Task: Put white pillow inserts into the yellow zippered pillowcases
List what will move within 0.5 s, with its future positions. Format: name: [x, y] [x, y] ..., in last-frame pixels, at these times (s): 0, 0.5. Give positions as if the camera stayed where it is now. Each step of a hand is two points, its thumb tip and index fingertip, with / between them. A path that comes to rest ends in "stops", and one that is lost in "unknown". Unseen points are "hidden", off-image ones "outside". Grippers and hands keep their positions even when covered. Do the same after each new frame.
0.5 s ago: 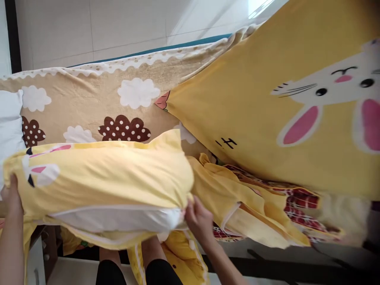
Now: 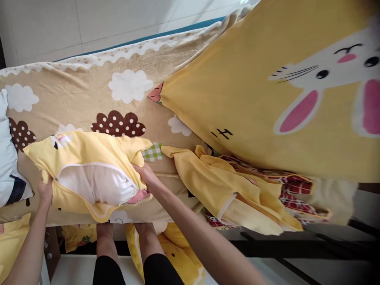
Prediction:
white pillow in a yellow zippered pillowcase: [92, 173] [92, 161]
left hand: [49, 175]/[47, 179] [43, 190]/[36, 188]
right hand: [133, 159]/[130, 159] [155, 155]/[156, 150]

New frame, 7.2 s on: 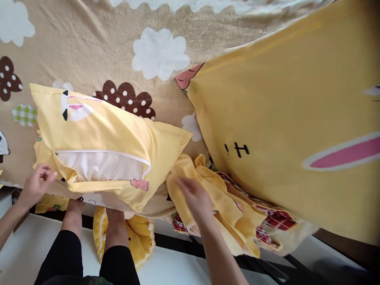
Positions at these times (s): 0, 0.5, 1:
white pillow in a yellow zippered pillowcase: [104, 150] [98, 159] [68, 167]
left hand: [56, 173]/[53, 173] [41, 151]/[44, 157] [93, 159]/[91, 163]
right hand: [172, 179]/[174, 179] [161, 158]/[169, 173] [87, 233]/[82, 219]

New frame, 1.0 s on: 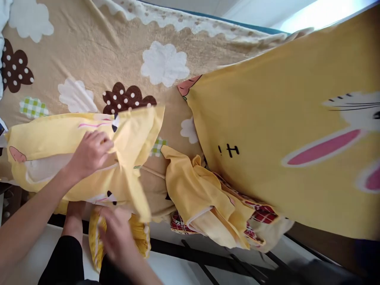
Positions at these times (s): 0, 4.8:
white pillow in a yellow zippered pillowcase: [83, 157] [99, 151]
left hand: [112, 149]/[109, 153] [143, 173]/[146, 176]
right hand: [99, 225]/[96, 209] [156, 203]/[161, 211]

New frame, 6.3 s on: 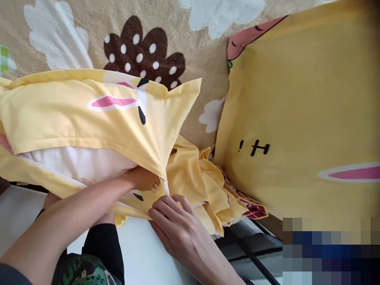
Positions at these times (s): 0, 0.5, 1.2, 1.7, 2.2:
white pillow in a yellow zippered pillowcase: [89, 136] [87, 129] [94, 104] [100, 79] [72, 131]
right hand: [152, 210]/[155, 227] [143, 172]/[153, 162] unknown

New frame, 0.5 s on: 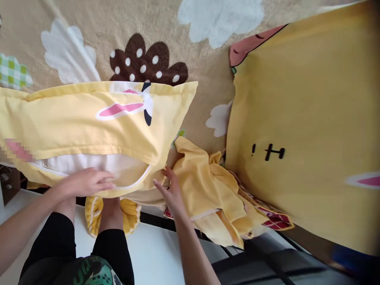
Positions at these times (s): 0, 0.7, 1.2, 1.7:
white pillow in a yellow zippered pillowcase: [95, 135] [101, 111] [107, 89] [81, 137]

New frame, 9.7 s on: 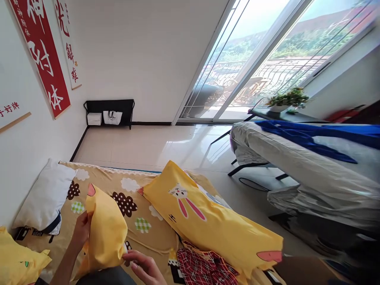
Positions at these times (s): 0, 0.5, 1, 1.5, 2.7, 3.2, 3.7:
empty yellow pillowcase: [106, 231] [110, 248] [120, 245] [119, 242] [110, 233] [106, 231] [118, 237]
left hand: [95, 215]/[97, 217] [117, 243]/[118, 254] [121, 230]/[123, 230] [114, 216]/[117, 227] [94, 202]/[96, 210] [60, 199]/[61, 207] [118, 207]/[122, 208]
right hand: [133, 259]/[126, 256] [133, 223]/[127, 213] [125, 218]/[124, 219] [136, 229]/[127, 214] [119, 218]/[128, 224] [151, 205]/[153, 212] [116, 208]/[115, 205]

